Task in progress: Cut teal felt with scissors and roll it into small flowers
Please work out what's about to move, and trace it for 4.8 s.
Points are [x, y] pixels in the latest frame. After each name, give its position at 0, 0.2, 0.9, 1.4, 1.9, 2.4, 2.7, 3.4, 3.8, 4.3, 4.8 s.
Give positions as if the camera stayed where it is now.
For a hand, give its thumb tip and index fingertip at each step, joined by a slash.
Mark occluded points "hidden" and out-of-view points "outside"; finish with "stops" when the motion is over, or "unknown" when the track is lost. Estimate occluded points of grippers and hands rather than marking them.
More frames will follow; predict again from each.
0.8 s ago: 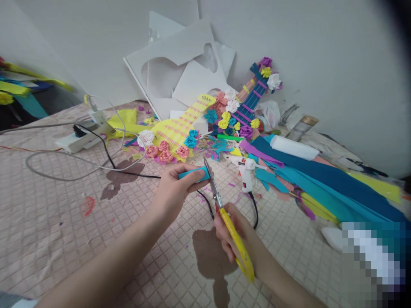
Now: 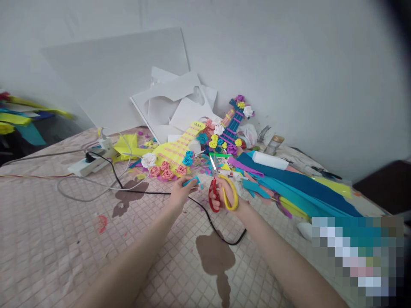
scissors with yellow and red handles: [218, 185] [226, 187] [281, 224] [294, 232] [296, 234] stops
small teal felt piece: [192, 182] [197, 185] [210, 194] [211, 196] [208, 194] [207, 193] [208, 193] [211, 197] [213, 194] [217, 203] [218, 207]
white hot glue gun: [238, 182] [238, 182] [238, 182] [238, 182] [238, 177] [234, 173] [236, 175] stops
left hand: [200, 179]/[196, 182] [206, 185]/[203, 187] [213, 195]/[211, 197] [214, 198]/[213, 199] [211, 195]/[209, 197] [209, 194]/[209, 195] [210, 194]/[209, 196] [214, 199]/[214, 200] [213, 197]/[211, 203] [216, 201]/[213, 207] [216, 202]/[211, 202]
right hand: [214, 177]/[214, 191] [218, 192]/[223, 195] [280, 227]/[283, 221] [295, 228]/[296, 228] [236, 187]/[241, 194] [235, 182]/[239, 181] [236, 185]/[240, 184] [212, 200]/[213, 199] [219, 198]/[221, 201] [220, 207]/[220, 209] [221, 206]/[220, 209]

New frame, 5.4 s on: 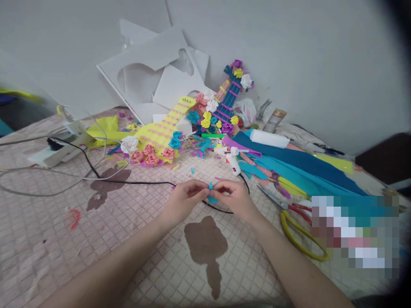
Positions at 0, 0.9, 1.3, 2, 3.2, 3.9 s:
small teal felt piece: [211, 193] [210, 194] [210, 195] [214, 199] [213, 196] [202, 210]
left hand: [210, 191]/[210, 192] [210, 190]/[212, 195] [211, 190]/[212, 195] [212, 193]/[217, 198] [211, 191]/[211, 190] [199, 204]/[204, 193]
right hand: [209, 192]/[212, 196] [212, 189]/[215, 195] [212, 190]/[215, 195] [212, 191]/[219, 198] [215, 192]/[219, 198] [207, 205]/[211, 211]

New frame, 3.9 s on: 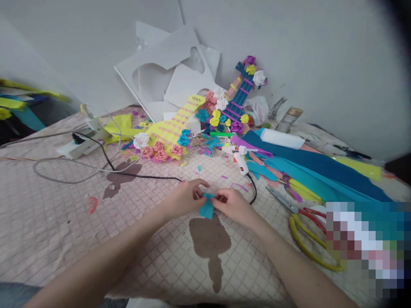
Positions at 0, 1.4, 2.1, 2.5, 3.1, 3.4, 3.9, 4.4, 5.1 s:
left hand: [205, 200]/[210, 190] [199, 210]/[204, 212] [198, 210]/[206, 206] [198, 210]/[206, 206] [198, 210]/[207, 206] [198, 210]/[207, 206] [198, 209]/[206, 205] [200, 211]/[209, 203] [199, 211]/[209, 201]

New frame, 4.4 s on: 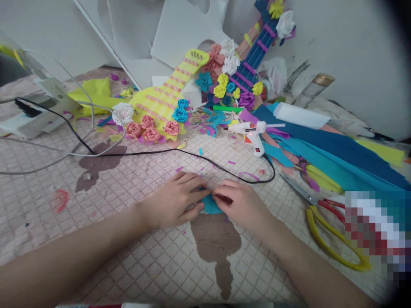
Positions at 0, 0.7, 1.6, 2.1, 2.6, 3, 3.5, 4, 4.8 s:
left hand: [204, 207]/[213, 196] [202, 207]/[213, 194] [202, 207]/[213, 195] [203, 211]/[213, 192] [204, 194]/[202, 189] [205, 188]/[203, 188] [208, 193]/[209, 194] [207, 194]/[211, 190] [208, 195]/[207, 196]
right hand: [217, 196]/[216, 203] [219, 201]/[217, 206] [220, 203]/[222, 209] [223, 204]/[224, 212] [215, 192]/[221, 203] [216, 190]/[214, 195] [216, 190]/[213, 197] [215, 190]/[213, 196] [214, 193]/[213, 196]

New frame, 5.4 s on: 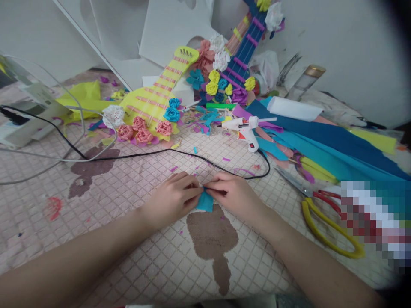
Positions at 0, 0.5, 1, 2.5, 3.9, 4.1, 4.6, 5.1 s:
small teal felt piece: [205, 201] [205, 202] [204, 200] [198, 191] [199, 202] stops
left hand: [201, 195]/[204, 196] [200, 198]/[203, 196] [197, 200]/[202, 196] [197, 191]/[196, 199] [190, 199]/[199, 196] [190, 200]/[201, 195] [190, 202]/[199, 198] [193, 204]/[199, 198]
right hand: [208, 190]/[202, 194] [208, 195]/[207, 198] [209, 195]/[209, 201] [206, 188]/[207, 197] [207, 195]/[202, 200] [206, 195]/[201, 200] [207, 198]/[205, 207] [207, 200]/[204, 210]

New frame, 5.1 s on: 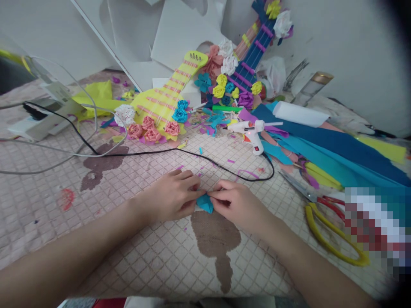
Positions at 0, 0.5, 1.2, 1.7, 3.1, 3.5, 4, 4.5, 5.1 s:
small teal felt piece: [205, 203] [206, 202] [206, 201] [207, 194] [209, 199] stops
left hand: [198, 202]/[204, 197] [198, 203]/[207, 197] [202, 194]/[211, 188] [203, 187]/[203, 185] [205, 191]/[206, 193] [207, 193]/[207, 195] [203, 195]/[207, 196] [203, 194]/[208, 195] [205, 193]/[205, 193]
right hand: [211, 199]/[208, 209] [218, 198]/[218, 209] [209, 191]/[211, 196] [211, 186]/[213, 192] [213, 193]/[208, 189] [213, 192]/[208, 193] stops

